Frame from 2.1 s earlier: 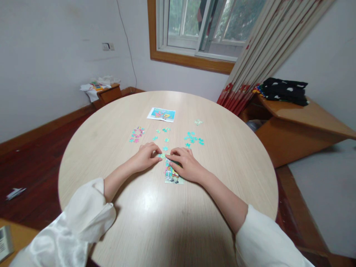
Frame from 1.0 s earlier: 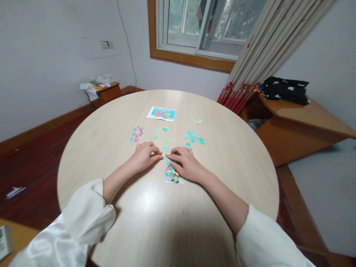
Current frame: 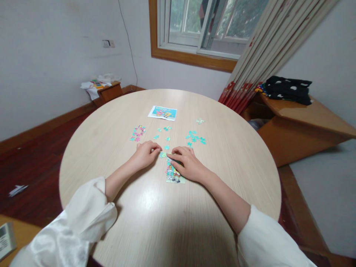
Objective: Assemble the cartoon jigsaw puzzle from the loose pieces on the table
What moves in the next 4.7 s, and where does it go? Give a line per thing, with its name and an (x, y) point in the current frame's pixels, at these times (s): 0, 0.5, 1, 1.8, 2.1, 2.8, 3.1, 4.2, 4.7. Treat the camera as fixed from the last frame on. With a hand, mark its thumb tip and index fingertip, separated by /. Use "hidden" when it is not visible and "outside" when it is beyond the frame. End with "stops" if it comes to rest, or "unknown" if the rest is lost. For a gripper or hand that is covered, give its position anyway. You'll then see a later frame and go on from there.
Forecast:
turquoise-green puzzle piece: (162, 155) (162, 155) (162, 155) (151, 150) (149, 148) (134, 150) hidden hidden (135, 151)
pale yellow puzzle piece: hidden hidden hidden hidden hidden (145, 156) (145, 156) (152, 163) (163, 176)
left hand: (158, 149)/(161, 152) (163, 159)/(162, 152) (162, 158)/(161, 154) (153, 153)/(152, 150) (151, 152)/(149, 149) (136, 153)/(137, 149) (146, 160)/(148, 155) (151, 166)/(154, 164) (167, 181)/(164, 178)
right hand: (171, 162)/(165, 157) (171, 161)/(164, 157) (173, 160)/(162, 156) (173, 160)/(165, 156) (173, 159)/(165, 155) (179, 152)/(172, 149) (186, 147)/(180, 144) stops

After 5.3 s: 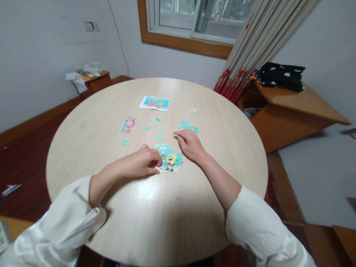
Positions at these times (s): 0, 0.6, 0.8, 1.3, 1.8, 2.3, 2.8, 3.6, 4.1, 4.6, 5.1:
left hand: (161, 173)/(156, 171) (161, 172)/(156, 172) (161, 173)/(157, 172) (161, 171)/(158, 173) (161, 161)/(154, 163) (160, 164)/(148, 160) (130, 123)/(128, 130) (129, 131)/(129, 132) (130, 132)/(128, 132) (129, 132)/(126, 132) (127, 125)/(129, 125)

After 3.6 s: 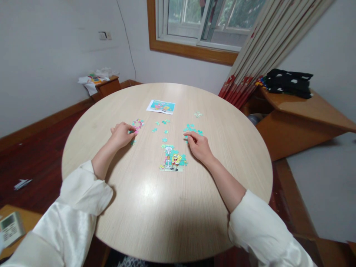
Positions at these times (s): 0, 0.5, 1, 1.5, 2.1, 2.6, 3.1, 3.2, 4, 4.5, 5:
bright pink puzzle piece: (136, 133) (136, 133) (136, 132) (137, 126) (144, 136) (144, 142) stops
pink and green puzzle piece: hidden hidden hidden hidden hidden (137, 127) (137, 127) (137, 127) (136, 131) (149, 139) (164, 161)
left hand: (136, 133)/(136, 133) (137, 133)/(135, 133) (137, 133)/(134, 133) (135, 126)/(137, 127) (144, 134)/(144, 136) unknown

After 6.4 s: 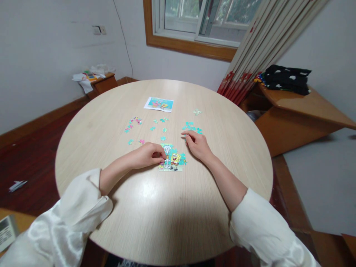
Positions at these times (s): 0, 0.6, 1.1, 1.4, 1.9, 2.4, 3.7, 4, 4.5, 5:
left hand: (163, 160)/(164, 163) (164, 160)/(164, 163) (164, 159)/(164, 162) (165, 159)/(164, 162) (165, 159)/(164, 162) (166, 155)/(161, 158) (164, 160)/(160, 160) (164, 152)/(157, 156) (162, 151)/(156, 153) (158, 149)/(158, 150)

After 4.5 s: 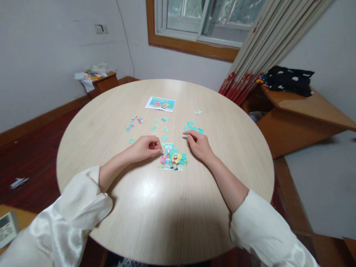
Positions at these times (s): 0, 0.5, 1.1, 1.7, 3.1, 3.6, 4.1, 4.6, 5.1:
bright pink puzzle piece: hidden hidden hidden hidden (143, 142) (156, 149) (158, 159) stops
left hand: (163, 151)/(157, 152) (159, 149)/(158, 150) (158, 143)/(156, 144) (147, 140)/(145, 141) (143, 143)/(143, 143) (157, 150)/(155, 151) (160, 160)/(159, 159) (160, 162)/(158, 162) (160, 161)/(158, 162)

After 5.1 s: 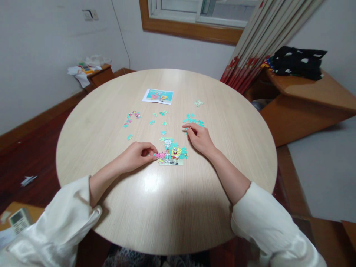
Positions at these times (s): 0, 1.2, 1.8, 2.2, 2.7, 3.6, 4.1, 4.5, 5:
left hand: (159, 157)/(157, 157) (156, 154)/(157, 157) (159, 156)/(160, 159) (158, 153)/(160, 157) (152, 148)/(157, 149) (119, 128)/(123, 126) (126, 123)/(129, 120) (135, 118)/(135, 115) (141, 125)/(141, 125)

